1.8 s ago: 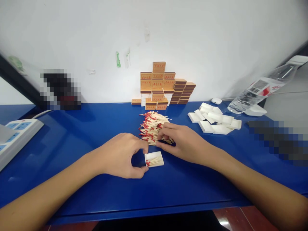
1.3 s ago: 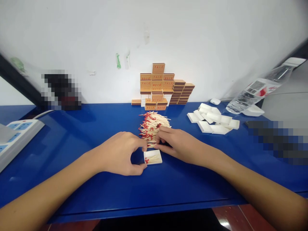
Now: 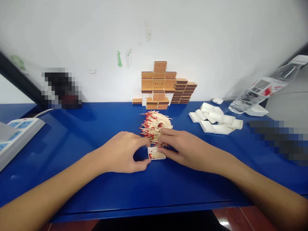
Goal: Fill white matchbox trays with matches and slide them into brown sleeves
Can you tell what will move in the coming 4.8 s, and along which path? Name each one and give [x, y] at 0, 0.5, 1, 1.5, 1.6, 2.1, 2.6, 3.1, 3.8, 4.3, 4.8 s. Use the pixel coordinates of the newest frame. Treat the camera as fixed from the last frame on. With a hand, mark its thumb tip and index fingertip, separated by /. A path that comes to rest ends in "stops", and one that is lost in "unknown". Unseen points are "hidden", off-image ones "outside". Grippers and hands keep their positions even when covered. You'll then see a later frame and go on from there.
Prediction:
white matchbox tray: [156, 153] [156, 157] [156, 157] [156, 155] [157, 154] [156, 155] [156, 155] [156, 155] [157, 159] [156, 158] [157, 161]
red-tipped match: hidden hidden hidden hidden [168, 154] hidden hidden hidden [167, 148] [156, 155] hidden
left hand: [148, 159]/[147, 153] [148, 165]/[145, 159] [151, 166]/[148, 157] [150, 162]/[148, 155] [151, 162]/[148, 154] [152, 161]/[147, 154] [152, 161]/[148, 154] [151, 161]/[148, 153] [150, 167]/[148, 158] [151, 164]/[148, 156] [148, 169]/[147, 160]
right hand: [160, 150]/[161, 153] [161, 145]/[163, 146] [162, 147]/[167, 149] [167, 146]/[171, 147] [167, 144]/[170, 146] [158, 154]/[161, 154] [158, 153]/[160, 155] [162, 150]/[165, 154] [169, 148]/[177, 152] [159, 153]/[163, 155] [157, 150]/[161, 149]

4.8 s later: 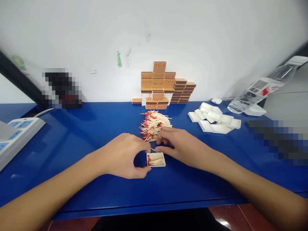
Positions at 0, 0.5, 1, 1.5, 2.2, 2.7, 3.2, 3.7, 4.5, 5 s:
white matchbox tray: [156, 160] [154, 152] [156, 159] [155, 158] [155, 157] [155, 157] [155, 157] [155, 157] [156, 153] [156, 152]
red-tipped match: [154, 150] [157, 142] hidden hidden hidden hidden hidden hidden hidden hidden
red-tipped match: hidden hidden hidden hidden hidden hidden [161, 142] [160, 143] [157, 143] [158, 149]
left hand: [147, 167]/[146, 159] [147, 160]/[144, 154] [148, 166]/[147, 158] [148, 166]/[146, 158] [147, 165]/[145, 157] [147, 165]/[146, 156] [147, 164]/[145, 157] [147, 164]/[144, 157] [149, 159]/[145, 153] [150, 159]/[149, 152]
right hand: [156, 149]/[160, 148] [161, 143]/[167, 146] [166, 140]/[167, 141] [163, 141]/[167, 143] [162, 142]/[167, 142] [164, 139]/[167, 142] [163, 144]/[165, 143] [163, 145]/[168, 147] [163, 144]/[164, 146] [161, 152]/[162, 151]

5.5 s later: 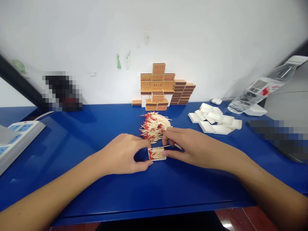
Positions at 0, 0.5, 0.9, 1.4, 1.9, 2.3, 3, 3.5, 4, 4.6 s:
right hand: [165, 154]/[169, 150] [165, 151]/[170, 153] [164, 149]/[166, 150] [161, 150]/[158, 149] [162, 153]/[164, 155] [164, 149]/[164, 149] [164, 147]/[164, 150] [158, 152]/[159, 154] [159, 149]/[161, 151] [156, 152]/[162, 154]

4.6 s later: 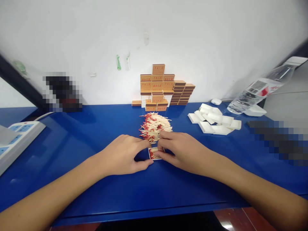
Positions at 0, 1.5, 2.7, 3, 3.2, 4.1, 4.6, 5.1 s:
right hand: [156, 153]/[162, 154] [159, 148]/[163, 154] [166, 151]/[164, 156] [166, 157]/[166, 160] [162, 154]/[164, 157] [158, 155]/[161, 157] [170, 141]/[172, 143] [164, 147]/[167, 149]

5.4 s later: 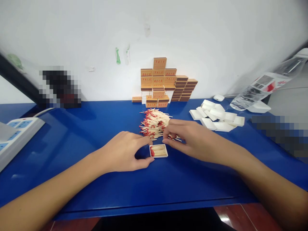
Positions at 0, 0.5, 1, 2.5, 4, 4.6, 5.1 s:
red-tipped match: hidden [173, 141] [166, 142] hidden hidden hidden hidden
red-tipped match: hidden hidden hidden hidden [169, 139] [170, 140] [159, 148]
right hand: [167, 139]/[169, 142] [177, 144]/[183, 143] [170, 144]/[175, 145] [172, 137]/[176, 140] [173, 137]/[180, 141] [174, 141]/[181, 143] [162, 151]/[166, 153]

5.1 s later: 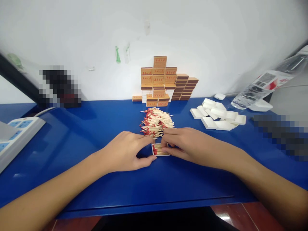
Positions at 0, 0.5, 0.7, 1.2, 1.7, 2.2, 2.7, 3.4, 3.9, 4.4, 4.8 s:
left hand: [154, 156]/[150, 150] [153, 155]/[153, 146] [153, 155]/[152, 146] [153, 153]/[155, 141] [153, 152]/[149, 146] [144, 140]/[139, 140] [141, 140]/[140, 142] [148, 138]/[146, 140] [155, 147]/[149, 147] [154, 153]/[149, 145] [154, 155]/[152, 145]
right hand: [163, 150]/[166, 152] [172, 143]/[175, 144] [174, 142]/[179, 145] [169, 138]/[161, 136] [160, 138]/[162, 140] [164, 141]/[165, 144] [163, 144]/[164, 148] [160, 142]/[159, 144] [167, 129]/[167, 132] [174, 136]/[178, 133] [172, 134]/[180, 138]

